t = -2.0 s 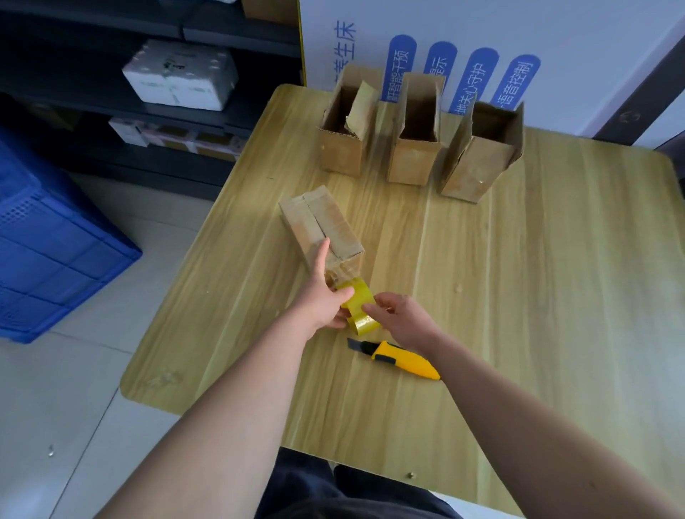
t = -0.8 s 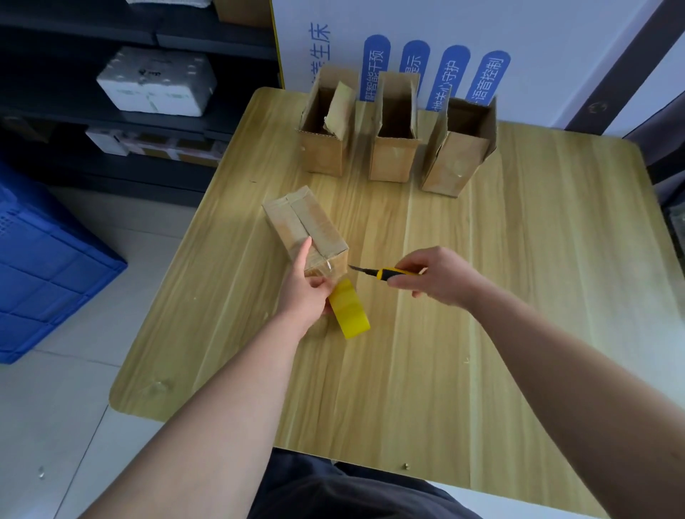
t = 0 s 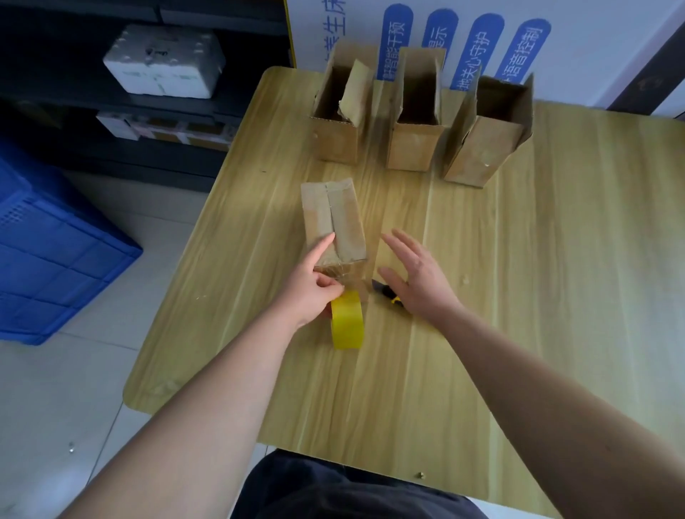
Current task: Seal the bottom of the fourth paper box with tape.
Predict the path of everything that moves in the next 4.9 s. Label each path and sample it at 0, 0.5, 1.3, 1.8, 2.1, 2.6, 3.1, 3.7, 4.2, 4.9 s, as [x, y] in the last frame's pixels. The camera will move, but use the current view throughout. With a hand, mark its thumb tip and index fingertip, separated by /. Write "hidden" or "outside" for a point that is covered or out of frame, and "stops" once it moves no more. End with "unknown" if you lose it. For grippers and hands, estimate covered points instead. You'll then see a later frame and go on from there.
small brown cardboard box: [334, 229] [335, 236] [336, 236] [340, 250] [343, 258] [337, 287] [333, 296] stops
yellow tape roll: [347, 319] [319, 339] [306, 318] [293, 314] [291, 321] [266, 341] [293, 263] [347, 228] [372, 241] [418, 266]
left hand: [343, 287]/[334, 231] [336, 305]/[326, 236] [320, 281]/[323, 229] [297, 274]/[315, 238] [297, 278]/[311, 231] [280, 293]/[307, 261] [285, 210]/[295, 191] [311, 188]/[305, 160] [313, 181]/[301, 162] [303, 216]/[290, 210]
right hand: [379, 270]/[384, 237] [354, 270]/[351, 229] [342, 266]/[348, 232] [349, 267]/[364, 235] [350, 280]/[369, 246] [336, 310]/[365, 278] [315, 247]/[323, 260] [369, 225]/[366, 240] [376, 213]/[388, 235] [405, 236]/[413, 253]

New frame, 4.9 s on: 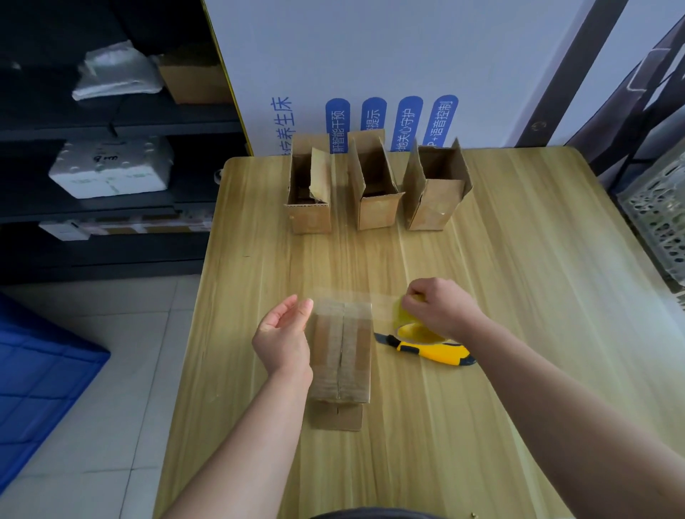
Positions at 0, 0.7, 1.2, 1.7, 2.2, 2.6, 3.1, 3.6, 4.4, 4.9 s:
small brown cardboard box: [341, 358] [341, 358] [341, 358] [335, 354] [320, 338] [318, 337] [306, 336] stops
yellow tape roll: [420, 320] [410, 322] [407, 329] [391, 334] [370, 357] [380, 374] [384, 379] [386, 382] stops
yellow and black utility knife: [428, 350] [428, 350] [428, 350] [428, 350] [428, 350] [428, 350] [428, 350] [428, 350] [419, 341] [411, 330]
left hand: [310, 301]/[296, 298] [308, 312]/[295, 309] [311, 318]/[302, 316] [316, 313]/[314, 292] [325, 308]/[317, 279] [339, 341]/[319, 283] [330, 344]/[335, 317] [369, 357]/[331, 321] [365, 359]/[328, 320] [369, 363]/[331, 323]
right hand: [402, 296]/[411, 309] [380, 302]/[405, 311] [380, 309]/[404, 317] [366, 312]/[390, 322] [366, 344]/[369, 356] [374, 356]/[386, 370] [378, 366]/[384, 361] [383, 375]/[392, 382] [416, 346]/[412, 334] [388, 334]/[402, 335]

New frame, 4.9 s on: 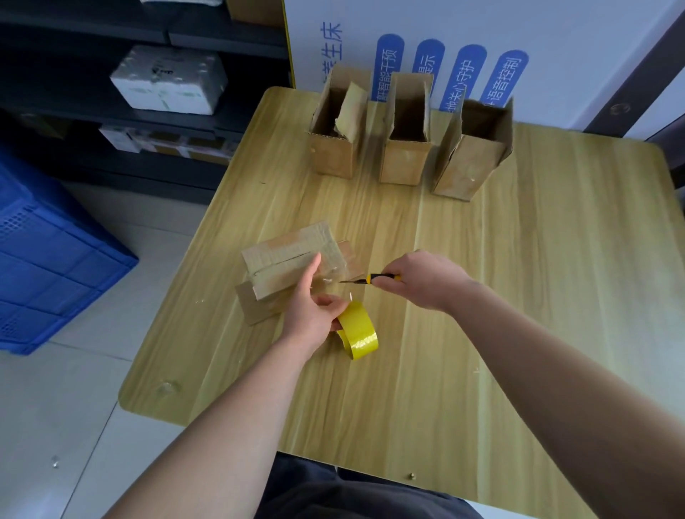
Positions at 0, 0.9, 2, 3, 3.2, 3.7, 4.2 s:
small brown cardboard box: [294, 266] [295, 263] [294, 259] [279, 263] stops
yellow tape roll: [356, 330] [316, 347] [320, 328] [284, 305] [281, 312] stops
yellow and black utility knife: [398, 280] [411, 303] stops
left hand: [347, 303]/[320, 256] [325, 316]/[322, 260] [310, 293]/[316, 277] [246, 221]/[237, 219] [248, 224]/[243, 222] [250, 236]/[246, 236] [250, 240]/[247, 241]
right hand: [372, 277]/[389, 286] [335, 277]/[340, 234] [337, 272]/[328, 229] [281, 281]/[297, 311] [279, 283]/[294, 315] stops

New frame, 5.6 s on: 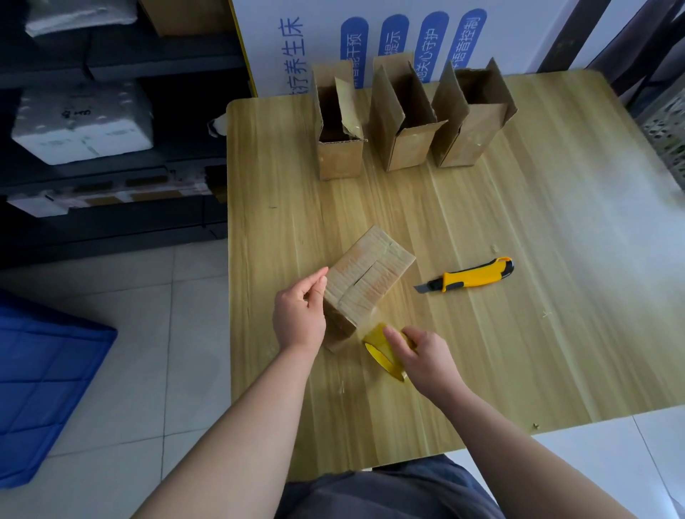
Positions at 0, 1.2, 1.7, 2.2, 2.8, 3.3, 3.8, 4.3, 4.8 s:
yellow tape roll: [386, 352] [391, 350] [389, 351] [391, 350] [395, 356] [396, 353] [393, 357] [388, 362] [384, 376]
yellow and black utility knife: [468, 277] [468, 277] [468, 277] [468, 277] [471, 279] [448, 294] [439, 291] [435, 281] [451, 309]
left hand: [319, 276]/[325, 269] [353, 302]/[332, 274] [350, 308]/[353, 298] [388, 336]/[344, 292] [389, 331]/[342, 292] [388, 331]/[343, 291] [385, 334]/[342, 292] [384, 335]/[343, 291] [393, 348]/[345, 292]
right hand: [385, 328]/[394, 355] [407, 357]/[409, 357] [406, 356]/[411, 358] [406, 355]/[406, 357] [461, 286]/[449, 274] [428, 305]/[421, 306] [405, 305]/[415, 308] [393, 299]/[417, 298] [430, 322]/[420, 304]

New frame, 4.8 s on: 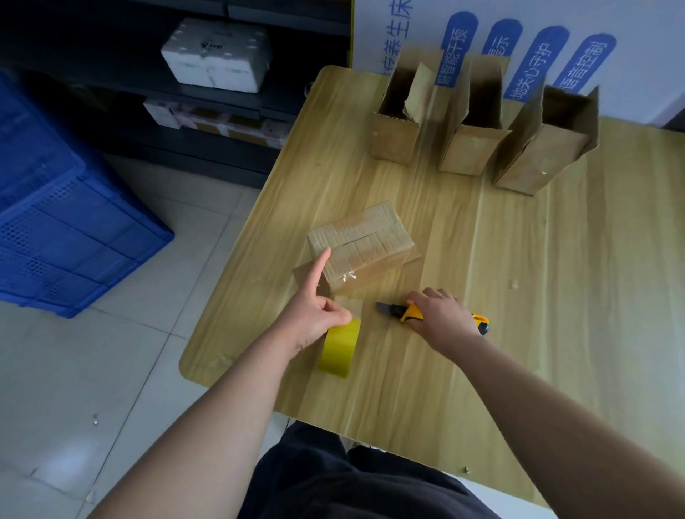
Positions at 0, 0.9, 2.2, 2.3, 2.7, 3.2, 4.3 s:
small brown cardboard box: [360, 247] [359, 247] [356, 245] [358, 243] [358, 245] [347, 244] [383, 217]
yellow tape roll: [339, 346] [333, 321] [293, 333] stops
left hand: [352, 316]/[330, 246] [338, 303]/[333, 304] [337, 281]/[296, 236] [352, 275]/[310, 219] [348, 286]/[310, 206] [318, 267]/[329, 216] [354, 182]/[364, 204]
right hand: [407, 319]/[408, 301] [388, 276]/[368, 243] [391, 270]/[368, 248] [393, 268]/[368, 249] [395, 270]/[370, 252] [383, 252]/[384, 230] [389, 246]/[423, 209]

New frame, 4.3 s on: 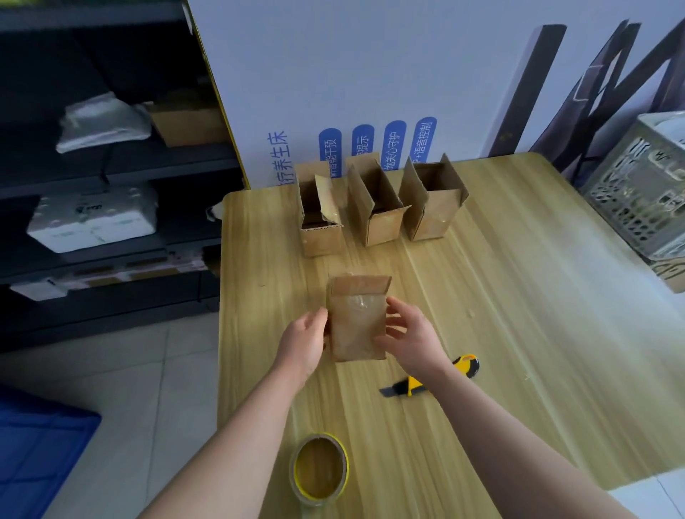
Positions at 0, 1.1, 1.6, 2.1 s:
small brown cardboard box: [359, 318] [380, 310] [489, 270] [526, 215]
left hand: [325, 303]/[339, 316] [353, 329]/[347, 315] [464, 277]/[453, 267] [510, 227]/[494, 221]
right hand: [376, 340]/[385, 295] [408, 328]/[397, 324] [519, 280]/[508, 288] [551, 220]/[552, 235]

